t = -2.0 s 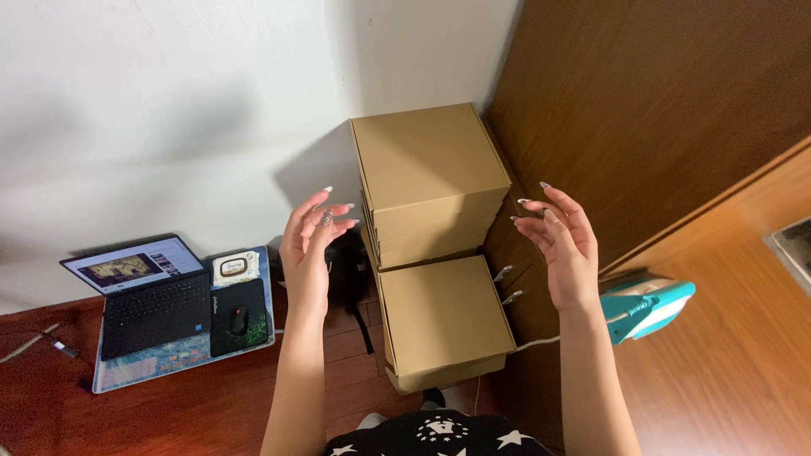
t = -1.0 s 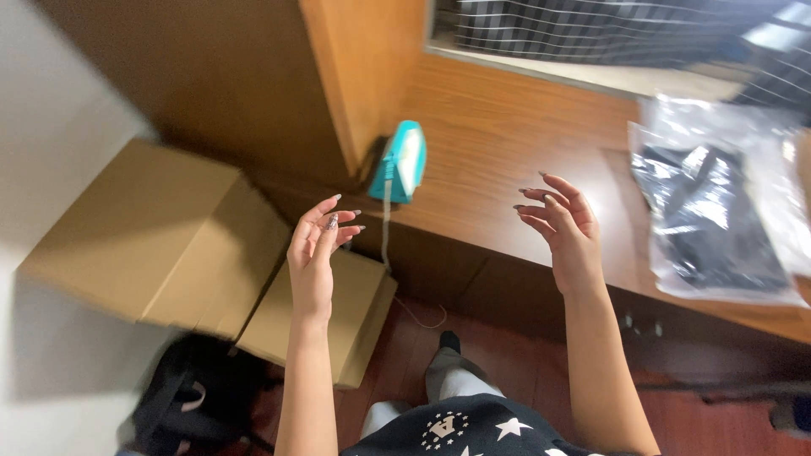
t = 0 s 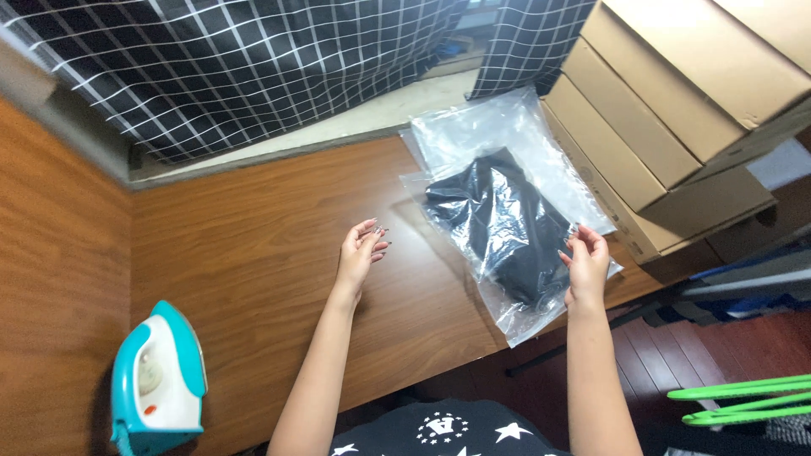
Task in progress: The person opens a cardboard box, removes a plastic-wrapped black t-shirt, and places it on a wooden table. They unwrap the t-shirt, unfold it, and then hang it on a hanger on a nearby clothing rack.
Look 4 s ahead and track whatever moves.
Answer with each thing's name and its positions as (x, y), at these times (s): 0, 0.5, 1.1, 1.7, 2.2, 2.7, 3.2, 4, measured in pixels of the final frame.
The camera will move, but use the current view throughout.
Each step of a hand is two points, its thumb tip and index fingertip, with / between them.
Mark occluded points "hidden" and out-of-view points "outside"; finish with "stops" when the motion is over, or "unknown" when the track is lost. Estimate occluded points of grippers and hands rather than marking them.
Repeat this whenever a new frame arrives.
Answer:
black printed t-shirt: (503, 228) (503, 228) (470, 220) (327, 234) (320, 235) (327, 232) stops
clear plastic bag: (507, 238) (504, 240) (459, 231) (325, 248) stops
left hand: (378, 231)/(373, 221) (435, 204)/(417, 211) (372, 207)/(378, 208) (229, 287)/(236, 282) (242, 270)/(186, 283) (291, 270)/(266, 252) (294, 275)/(268, 253) (291, 269)/(264, 251)
right hand: (571, 238)/(580, 227) (575, 286)/(592, 299) (549, 262)/(548, 262) (422, 238)/(425, 239) (425, 235)/(430, 241) (432, 239)/(424, 233) (408, 239)/(410, 242) (367, 240)/(376, 246)

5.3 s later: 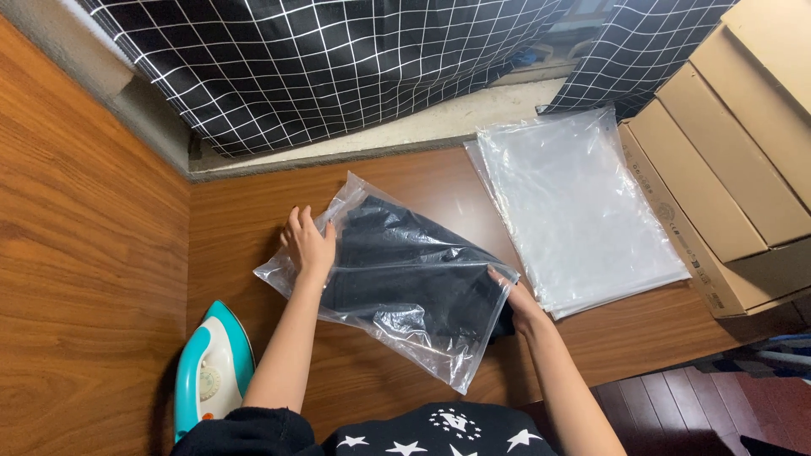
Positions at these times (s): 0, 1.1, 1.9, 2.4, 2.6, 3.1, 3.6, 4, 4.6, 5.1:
black printed t-shirt: (412, 272) (426, 290) (462, 290) (468, 281) (461, 280) (450, 284) (431, 264) (406, 267) (396, 267) (396, 267)
clear plastic bag: (393, 279) (380, 280) (368, 276) (340, 260) (310, 251) (202, 221) (229, 171) (303, 182) (373, 278) (379, 291)
left hand: (329, 226)/(309, 209) (292, 221)/(293, 221) (272, 226)/(273, 228) (248, 200)/(248, 197) (212, 170)/(212, 168) (68, 51)/(61, 74) outside (101, 88)/(105, 79) (257, 281)/(249, 280) (297, 324)/(281, 324)
right hand: (485, 264)/(492, 270) (488, 280)/(482, 275) (532, 280)/(527, 275) (539, 266)/(540, 265) (529, 268)/(530, 268) (521, 274)/(518, 272) (503, 273)/(505, 269) (451, 308)/(452, 303) (516, 261)/(499, 279) (496, 270)/(499, 271)

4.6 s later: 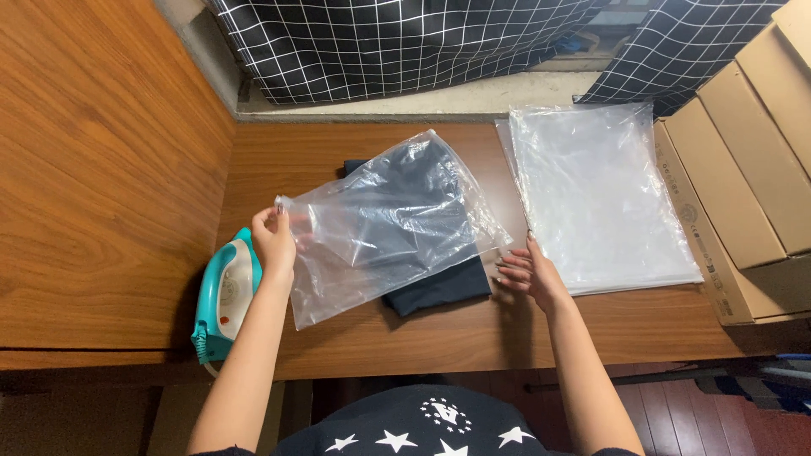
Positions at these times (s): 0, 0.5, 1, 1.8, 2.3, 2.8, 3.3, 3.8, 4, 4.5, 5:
clear plastic bag: (390, 228) (393, 249) (398, 249) (413, 246) (442, 233) (564, 213) (606, 213) (600, 196) (598, 195) (591, 183) (591, 183)
left hand: (286, 210)/(278, 210) (314, 266)/(300, 265) (296, 242)/(295, 247) (307, 200)/(311, 204) (351, 246)/(352, 251) (428, 128)/(452, 137) (513, 198)/(500, 199) (530, 155)/(501, 148) (529, 145)/(503, 139) (491, 164)/(479, 146) (369, 232)/(352, 226)
right hand: (529, 233)/(511, 252) (509, 248)/(513, 250) (485, 205)/(497, 211) (508, 196)/(500, 197) (555, 197)/(544, 195) (674, 246)/(662, 236) (668, 294)/(671, 292) (646, 278)/(670, 287) (648, 278)/(670, 282) (644, 248)/(693, 245) (458, 229)/(467, 214)

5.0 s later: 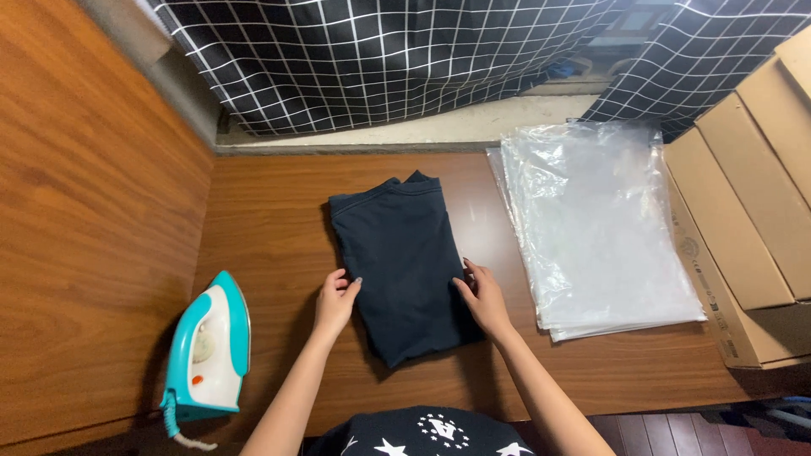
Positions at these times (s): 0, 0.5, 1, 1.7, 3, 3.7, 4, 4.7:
black printed t-shirt: (403, 269) (356, 279) (349, 283) (372, 265) (412, 278) (406, 277) (411, 280) (414, 277)
left hand: (361, 280)/(344, 271) (303, 284)/(296, 285) (299, 261)/(299, 260) (437, 237)/(443, 209) (350, 260)/(353, 271) (242, 251)/(233, 233) (312, 232)/(294, 225) (296, 211)/(300, 222)
right hand: (456, 279)/(465, 260) (400, 302)/(407, 279) (395, 306)/(400, 283) (453, 233)/(435, 235) (477, 252)/(483, 245) (606, 244)/(612, 229) (507, 221)/(524, 209) (529, 218)/(527, 212)

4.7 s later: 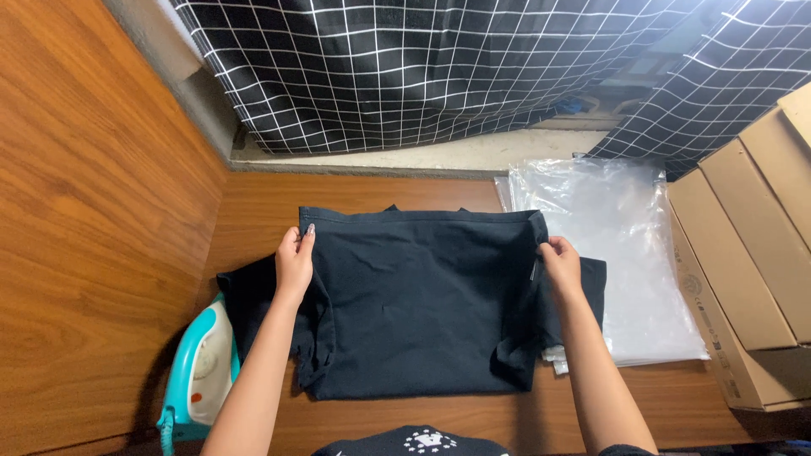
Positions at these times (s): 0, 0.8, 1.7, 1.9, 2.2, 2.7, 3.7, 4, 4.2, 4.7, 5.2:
black printed t-shirt: (421, 301) (426, 323) (427, 321) (427, 321) (430, 306) (429, 305) (435, 322) (449, 356) (482, 410) outside outside
left hand: (309, 231)/(313, 241) (293, 389)/(300, 383) (323, 260)/(321, 257) (353, 229)/(349, 223) (372, 221)/(362, 212) (376, 209)/(370, 217) (367, 210)/(354, 227) (380, 231)/(365, 247) (420, 298)/(397, 281) outside outside
right hand: (539, 248)/(536, 242) (595, 411)/(591, 394) (532, 263)/(531, 254) (499, 234)/(504, 223) (473, 222)/(481, 211) (469, 211)/(475, 218) (563, 217)/(570, 225) (642, 257)/(646, 265) (762, 368)/(753, 374) outside outside

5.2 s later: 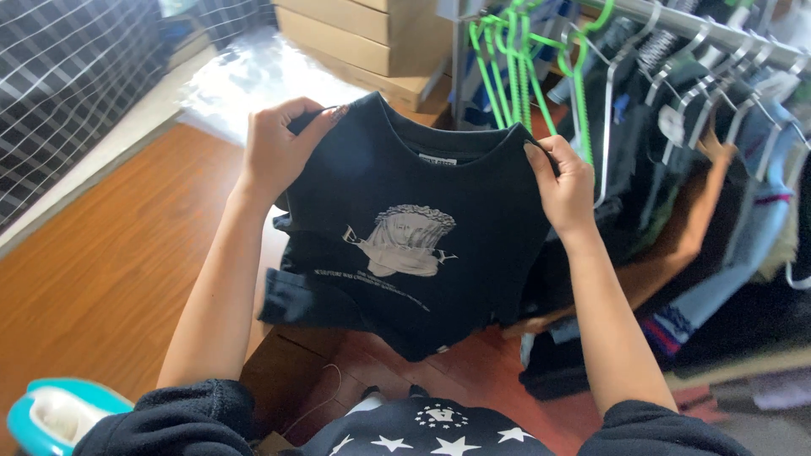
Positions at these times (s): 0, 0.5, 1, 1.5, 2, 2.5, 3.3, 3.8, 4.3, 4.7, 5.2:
black printed t-shirt: (405, 234) (477, 268) (489, 284) (444, 268) (407, 249) (409, 248) (425, 249) (423, 251) (436, 234) (451, 233) (440, 251)
silver wire hanger: (611, 108) (611, 108) (611, 108) (611, 108) (616, 89) (627, 111) (660, 167) (626, 141) (512, 182) (527, 203) (497, 211)
left hand: (334, 109)/(333, 119) (436, 166)/(433, 171) (466, 191)/(466, 191) (468, 188)/(472, 186) (439, 171)/(444, 169) (445, 164)/(450, 163) (466, 168)/(473, 166) (469, 167)/(476, 165) (419, 134)/(427, 131) (401, 136)/(409, 135) (413, 156)/(418, 158)
right hand: (530, 146)/(530, 157) (627, 238)/(619, 251) (629, 272)/(619, 283) (623, 184)/(621, 169) (599, 119)/(586, 118) (582, 198)/(570, 197) (675, 201)/(650, 197) (649, 152)/(611, 187) (537, 176)/(527, 207) (550, 198)/(566, 173) (517, 198)/(504, 185)

